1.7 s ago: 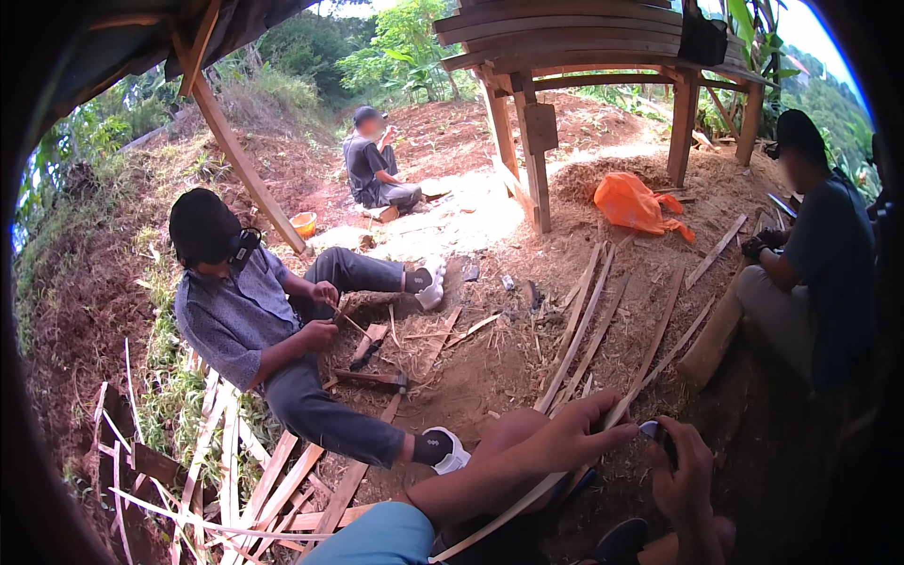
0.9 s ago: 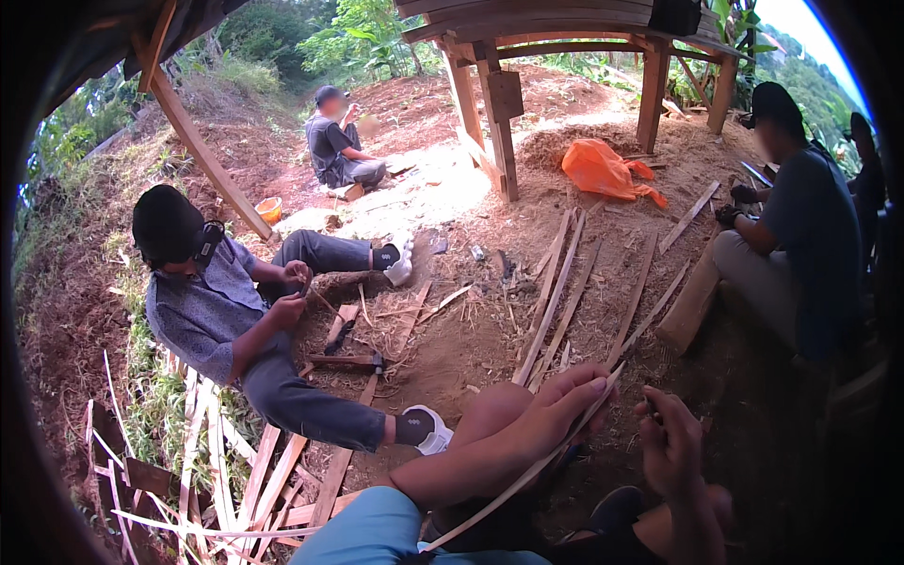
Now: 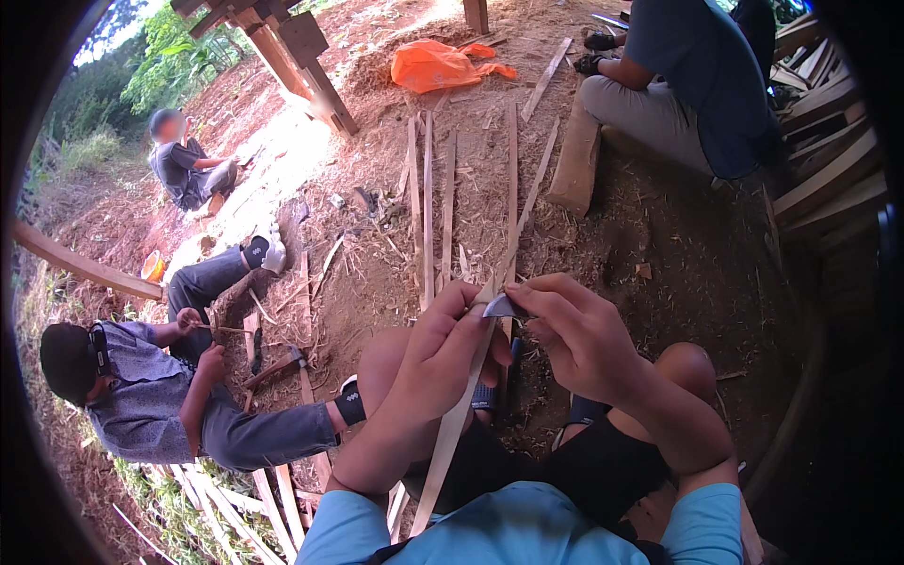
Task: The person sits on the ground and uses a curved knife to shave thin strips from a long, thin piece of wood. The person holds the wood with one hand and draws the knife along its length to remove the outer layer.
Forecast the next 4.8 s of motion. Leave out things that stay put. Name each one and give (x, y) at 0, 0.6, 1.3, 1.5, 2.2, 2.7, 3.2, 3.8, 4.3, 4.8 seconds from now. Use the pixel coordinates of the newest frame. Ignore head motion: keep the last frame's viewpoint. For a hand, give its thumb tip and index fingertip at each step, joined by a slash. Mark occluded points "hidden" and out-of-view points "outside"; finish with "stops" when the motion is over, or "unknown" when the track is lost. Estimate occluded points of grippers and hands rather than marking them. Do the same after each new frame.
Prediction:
curved knife: (506, 307) (525, 288) (514, 330) (520, 301) (503, 319) (511, 276) (624, 205) (534, 309) (497, 336) (648, 204)
long thin wood strip: (463, 395) (483, 398) (483, 409) (482, 407) (463, 400) (466, 397) (446, 413) (448, 416) (460, 427) (481, 428)
left hand: (481, 303)/(498, 305) (490, 313)/(504, 316) (477, 319)/(506, 338) (476, 309)/(502, 329) (456, 305)/(485, 322) (462, 293)/(490, 318) (446, 298)/(467, 317) (460, 310)/(474, 324) (462, 337)/(476, 330) (510, 347)/(516, 343)
right hand: (537, 324)/(517, 293) (566, 292)/(553, 260) (549, 338)/(525, 308) (557, 315)/(534, 284) (536, 333)/(517, 300) (538, 298)/(524, 260) (633, 237)/(628, 206) (555, 324)/(546, 292) (525, 349)/(514, 328) (642, 230)/(645, 211)

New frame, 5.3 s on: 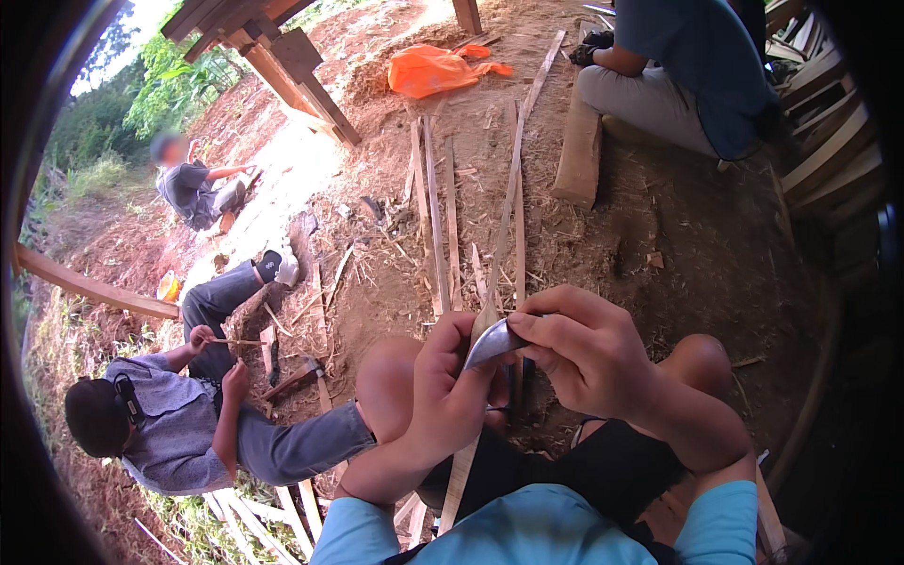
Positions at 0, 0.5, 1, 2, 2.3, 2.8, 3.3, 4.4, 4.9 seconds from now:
curved knife: (499, 339) (565, 215) (505, 336) (499, 323) (504, 321) (509, 319) (525, 318) (534, 323) (552, 318)
long thin wood strip: (470, 424) (536, 431) (457, 411) (463, 418) (465, 421) (461, 424) (471, 431) (473, 435) (484, 431)
left hand: (493, 344)/(494, 325) (549, 399)/(555, 387) (448, 336)/(464, 324) (467, 340)/(473, 314) (488, 341)/(473, 313) (497, 338)/(478, 319) (520, 337)/(507, 318) (538, 343)/(517, 329) (547, 343)/(526, 324)
right hand: (532, 345)/(521, 323) (580, 247)/(583, 227) (535, 348)/(529, 325) (534, 332)/(525, 310) (537, 329)/(529, 310) (530, 332)/(519, 295) (545, 333)/(518, 282) (552, 342)/(525, 289) (567, 338)/(544, 281)

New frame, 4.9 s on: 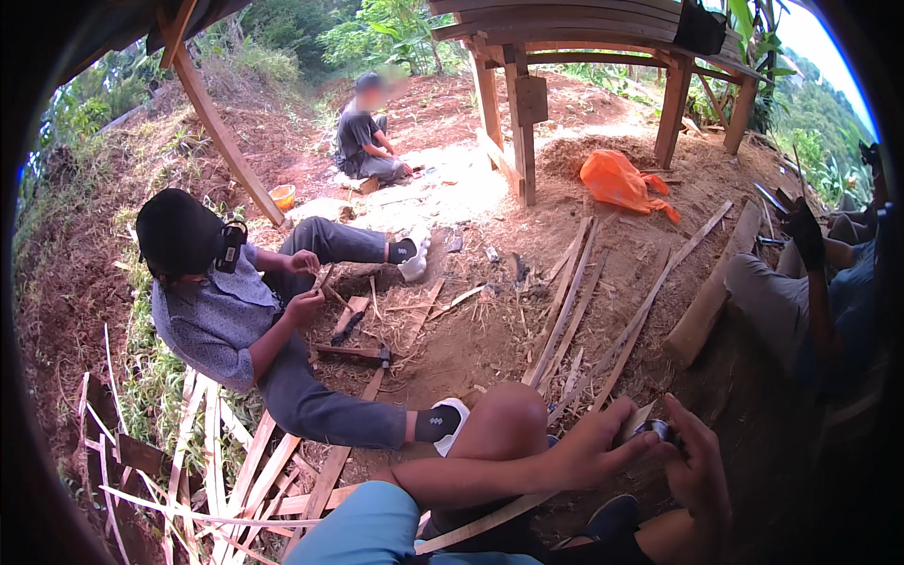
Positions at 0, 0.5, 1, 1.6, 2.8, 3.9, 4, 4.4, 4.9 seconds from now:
curved knife: (657, 429) (638, 425) (627, 425) (628, 425) (630, 431) (644, 429) stops
long thin wood strip: (558, 487) (553, 482) (561, 473) (574, 484) (574, 490) (586, 488) stops
left hand: (647, 444)/(635, 426) (636, 442)/(617, 428) (622, 436)/(610, 420) (632, 434)/(624, 423) (636, 439)/(616, 436) (648, 432)/(636, 432) (646, 431)/(643, 427) (648, 443)/(639, 436) (647, 436)/(634, 434)
right hand: (657, 447)/(667, 402) (647, 443)/(649, 410) (641, 449)/(639, 412) (646, 447)/(649, 409) (645, 449)/(649, 413) (653, 451)/(669, 412) (657, 449)/(674, 411) (656, 450)/(664, 419) (654, 450)/(666, 415)

